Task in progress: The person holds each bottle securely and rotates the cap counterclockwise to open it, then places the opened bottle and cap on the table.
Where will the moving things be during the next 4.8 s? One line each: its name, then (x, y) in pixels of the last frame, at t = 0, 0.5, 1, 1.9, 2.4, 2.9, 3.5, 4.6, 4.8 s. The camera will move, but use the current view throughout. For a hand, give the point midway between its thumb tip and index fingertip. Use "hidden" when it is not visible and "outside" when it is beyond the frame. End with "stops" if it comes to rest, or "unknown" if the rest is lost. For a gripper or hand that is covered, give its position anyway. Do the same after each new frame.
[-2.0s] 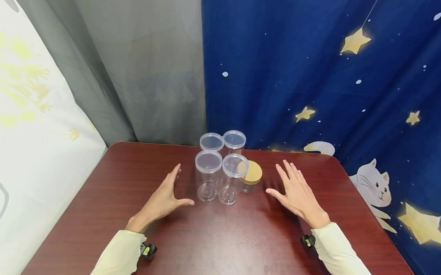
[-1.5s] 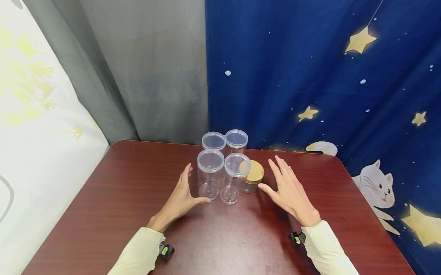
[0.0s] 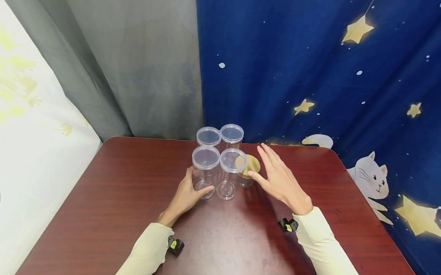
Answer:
clear plastic jar: (205, 176) (204, 185) (207, 191) (222, 200) (230, 203) (230, 203) (228, 207) stops
clear plastic lid: (206, 157) (206, 165) (211, 171) (228, 182) (237, 185) (237, 185) (233, 191) stops
left hand: (201, 176) (201, 186) (204, 193) (219, 204) (227, 203) stops

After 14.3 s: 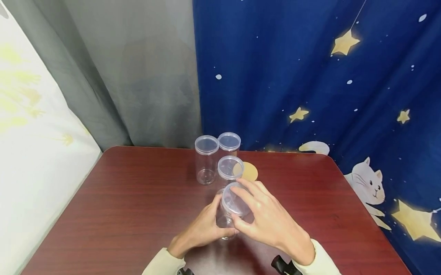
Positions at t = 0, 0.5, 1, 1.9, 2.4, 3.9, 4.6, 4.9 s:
clear plastic jar: (230, 215) (224, 211) (210, 206) (180, 195) (160, 192) (143, 190) stops
clear plastic lid: (238, 199) (240, 194) (246, 194) (266, 197) (276, 197) (290, 202) (291, 210) (290, 211)
left hand: (231, 211) (225, 209) (210, 204) (177, 194) (157, 191) (138, 188) stops
right hand: (228, 202) (232, 196) (238, 194) (258, 196) (266, 195) (286, 201) (288, 210) (286, 212)

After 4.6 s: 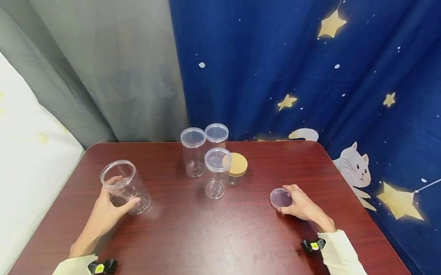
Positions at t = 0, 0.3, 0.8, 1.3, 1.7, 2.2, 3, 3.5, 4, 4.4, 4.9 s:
clear plastic jar: (216, 176) (216, 176) (216, 176) (216, 176) (216, 176) (216, 176) (217, 177) (217, 176) (210, 176) (199, 177) (198, 177)
clear plastic lid: (218, 160) (218, 160) (218, 160) (218, 160) (218, 160) (218, 160) (218, 159) (219, 159) (211, 158) (197, 159) (196, 160)
left hand: (125, 187) (126, 188) (120, 186) (97, 173) (135, 170) (190, 171) (212, 169) (217, 171) (210, 169) (198, 171) (197, 172)

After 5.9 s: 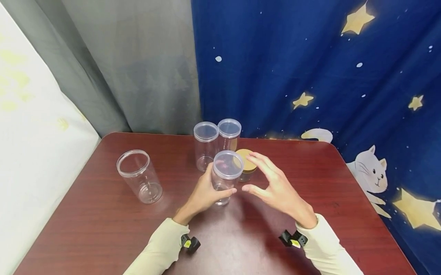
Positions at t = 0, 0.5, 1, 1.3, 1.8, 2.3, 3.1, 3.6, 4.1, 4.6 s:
clear plastic jar: (224, 182) (225, 182) (226, 183) (227, 184) (228, 186) (230, 189) (227, 182) stops
clear plastic lid: (228, 164) (230, 166) (231, 167) (232, 168) (233, 171) (235, 174) (232, 165) stops
left hand: (225, 176) (225, 178) (227, 181) (228, 181) (230, 183) (233, 185) (229, 178) stops
right hand: (240, 174) (223, 174) (222, 175) (223, 176) (226, 179) (228, 184) (231, 167) (221, 167) stops

